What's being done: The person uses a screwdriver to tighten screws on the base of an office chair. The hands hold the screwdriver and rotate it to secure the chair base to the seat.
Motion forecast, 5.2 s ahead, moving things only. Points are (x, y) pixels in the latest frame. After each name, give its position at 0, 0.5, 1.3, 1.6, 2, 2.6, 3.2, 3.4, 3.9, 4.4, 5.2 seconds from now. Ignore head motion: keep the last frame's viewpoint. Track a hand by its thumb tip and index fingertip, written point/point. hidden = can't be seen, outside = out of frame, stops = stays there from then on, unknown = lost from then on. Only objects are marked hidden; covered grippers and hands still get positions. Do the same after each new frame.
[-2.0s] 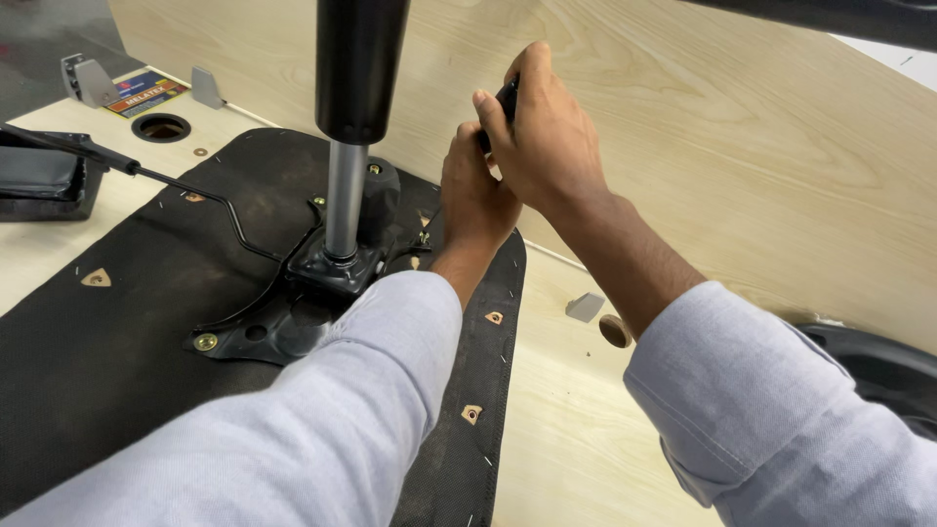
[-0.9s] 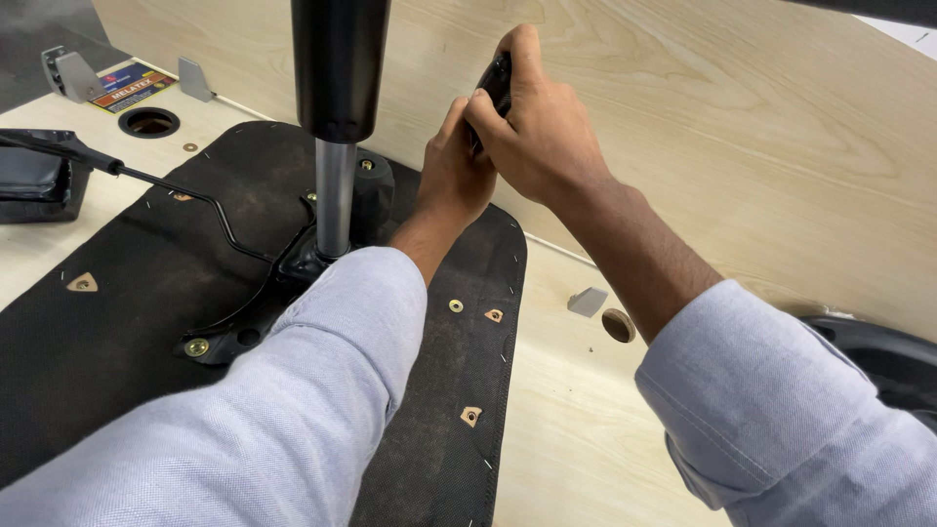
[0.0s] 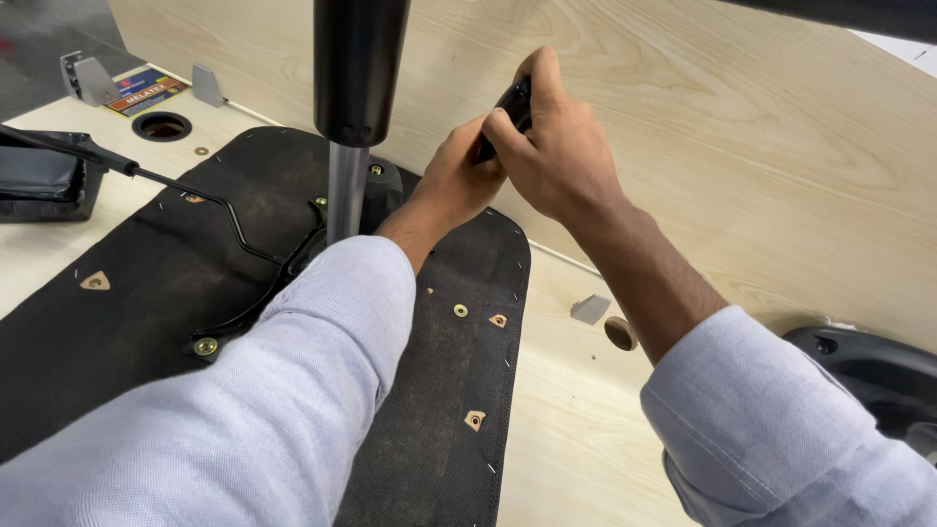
black-handled screwdriver: (488, 143) (499, 127) (501, 127) (501, 126) (503, 122) (496, 112) (476, 112) stops
left hand: (516, 147)/(513, 151) (542, 145)/(536, 128) (533, 144)/(532, 133) (534, 138)/(538, 130) (534, 138)/(535, 130) (509, 99)/(531, 104) (516, 88)/(497, 99) (505, 104)/(494, 118) (524, 125)/(487, 95) (512, 119)/(503, 124) (505, 115)/(497, 130)
right hand: (504, 116)/(524, 92) (502, 108)/(522, 90) (496, 115)/(520, 97) (497, 113)/(520, 99) (501, 109)/(523, 99) (501, 92)/(514, 44) (468, 80)/(483, 34) (463, 77)/(481, 43) (473, 79)/(508, 45) (468, 76)/(516, 59) (457, 81)/(507, 76)

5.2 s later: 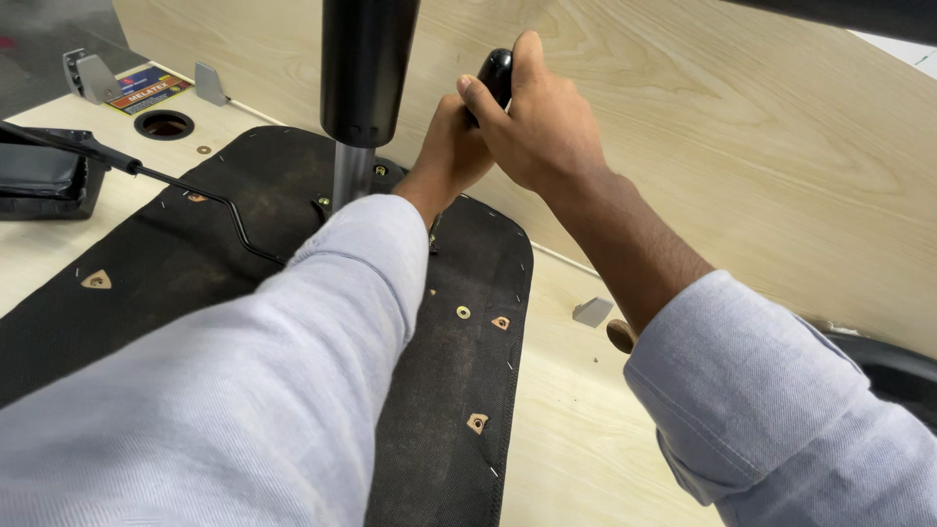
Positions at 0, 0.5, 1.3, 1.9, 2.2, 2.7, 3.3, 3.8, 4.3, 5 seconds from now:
black-handled screwdriver: (476, 113) (484, 108) (482, 119) (489, 120) (489, 113) (492, 121) (471, 112) (487, 107) (500, 112) (471, 105)
left hand: (511, 118)/(502, 132) (536, 122)/(482, 90) (531, 110)/(501, 103) (534, 97)/(503, 106) (525, 104)/(505, 129) (541, 125)/(502, 106) (514, 120)/(506, 126) (531, 97)/(466, 30) (528, 100)/(509, 88) (512, 83)/(517, 101)
right hand: (464, 83)/(514, 78) (466, 90)/(515, 91) (483, 111)/(517, 51) (495, 92)/(510, 55) (481, 93)/(526, 72) (476, 90)/(524, 73) (456, 78)/(509, 95) (468, 70)/(509, 95) (509, 85)/(547, 63) (467, 73)/(469, 30)

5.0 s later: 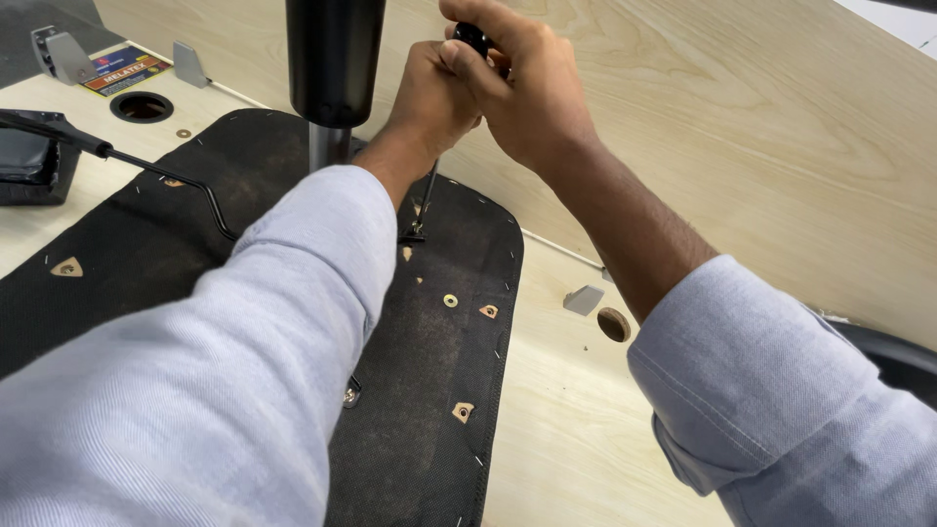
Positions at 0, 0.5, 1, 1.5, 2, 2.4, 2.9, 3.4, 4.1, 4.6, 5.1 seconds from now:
black-handled screwdriver: (452, 85) (448, 95) (445, 90) (442, 96) (451, 87) (456, 88) (473, 97) (455, 94) (467, 91) (456, 110) (480, 163)
left hand: (496, 62)/(501, 81) (490, 80)/(452, 69) (494, 74)/(482, 106) (491, 84)/(470, 84) (489, 69)/(471, 71) (493, 61)/(489, 79) (521, 84)/(491, 86) (505, 80)/(489, 102) (508, 85)/(494, 111) (510, 136)/(463, 96) (479, 217)/(451, 160)
right hand: (446, 50)/(448, 3) (432, 54)/(439, 8) (432, 48)/(448, 6) (452, 67)/outside (446, 66)/(447, 7) (436, 59)/(478, 17) (470, 61)/(483, 13) (455, 63)/(470, 27) (471, 60)/(461, 12) (440, 76)/(488, 51) (452, 129)/(481, 101)

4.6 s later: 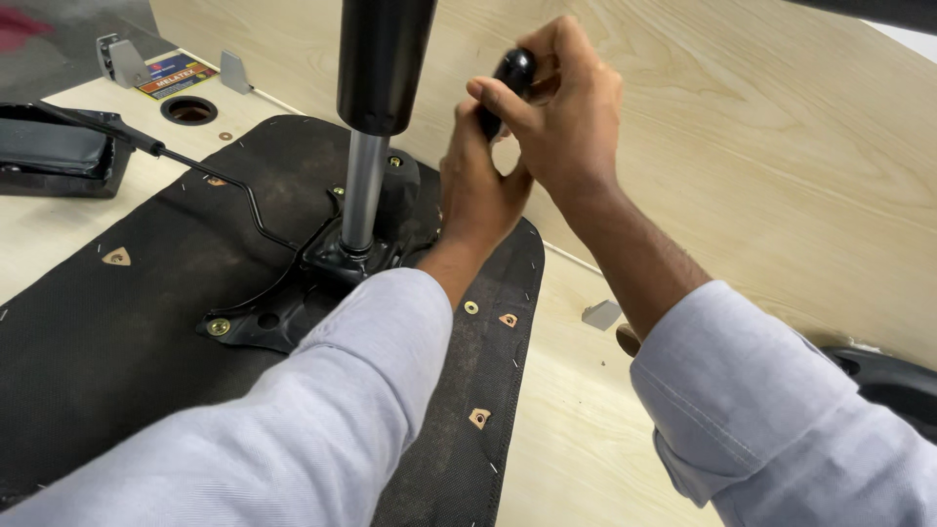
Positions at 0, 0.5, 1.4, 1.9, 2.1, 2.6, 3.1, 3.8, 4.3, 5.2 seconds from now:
black-handled screwdriver: (489, 122) (509, 173) (524, 153) (516, 164) (515, 165) (505, 175) (514, 160) stops
left hand: (539, 148)/(496, 108) (504, 226)/(480, 170) (446, 254)/(435, 220) (450, 255)/(433, 216) (451, 257)/(435, 218) (437, 244)/(443, 232) (436, 249)/(440, 226) (444, 244)/(439, 225) (447, 240)/(443, 232) (445, 244)/(441, 233)
right hand: (476, 89)/(523, 67) (485, 139)/(513, 114) (568, 98)/(583, 74) (557, 122)/(571, 82) (556, 123)/(569, 78) (542, 134)/(546, 91) (555, 113)/(574, 64) (542, 128)/(555, 80) stops

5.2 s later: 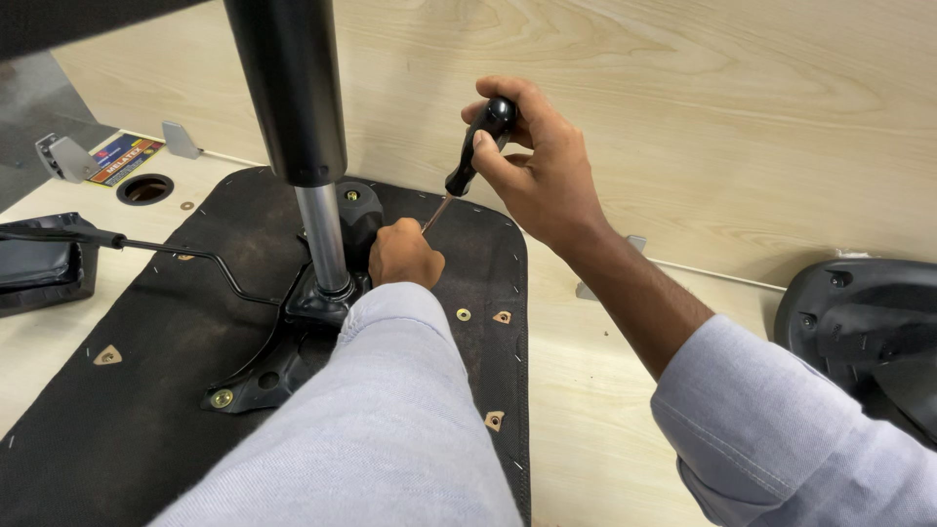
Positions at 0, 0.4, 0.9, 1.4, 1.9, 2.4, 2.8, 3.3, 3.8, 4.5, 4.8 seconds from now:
black-handled screwdriver: (461, 177) (467, 169) (463, 173) (458, 178) (440, 177) (436, 171) (416, 171) (445, 163) (446, 159) (427, 138) (442, 126)
left hand: (424, 260)/(418, 250) (426, 261)/(416, 242) (418, 261)/(414, 243) (419, 261)/(413, 246) (421, 258)/(417, 237) (428, 262)/(413, 235) (424, 252)/(415, 236) (419, 262)/(420, 238) (460, 215)/(424, 153) (465, 112)/(463, 136) (474, 117)/(475, 138)
right hand: (479, 133)/(479, 84) (487, 129)/(487, 84) (480, 135)/(481, 80) (483, 136)/(477, 84) (450, 143)/(435, 76) (419, 137)/(446, 87) (410, 136)/(384, 62) (456, 124)/(445, 56) (458, 125)/(448, 47) (415, 140)/(399, 72) (423, 119)/(422, 68)

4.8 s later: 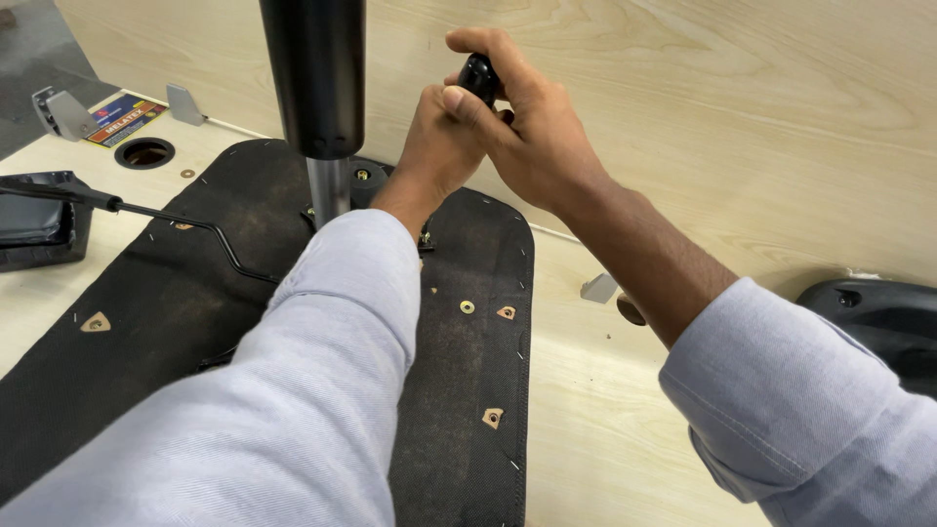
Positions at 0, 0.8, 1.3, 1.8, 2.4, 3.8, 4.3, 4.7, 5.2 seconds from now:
black-handled screwdriver: (466, 108) (454, 162) (446, 161) (463, 157) (457, 154) (482, 141) (501, 119) (491, 115) (454, 123)
left hand: (499, 102)/(497, 124) (447, 254)/(425, 231) (446, 251)/(424, 217) (441, 264)/(420, 215) (452, 257)/(424, 197) (516, 137)/(503, 150) (538, 108)/(519, 112) (529, 100)/(506, 131) (496, 145)/(484, 128)
right hand: (449, 98)/(452, 43) (448, 136)/(454, 65) (447, 136)/(447, 84) (469, 125)/(477, 69) (465, 121)/(464, 71) (487, 111)/(514, 75) (514, 111)/(514, 81) (498, 100)/(498, 82) (456, 102)/(473, 88)

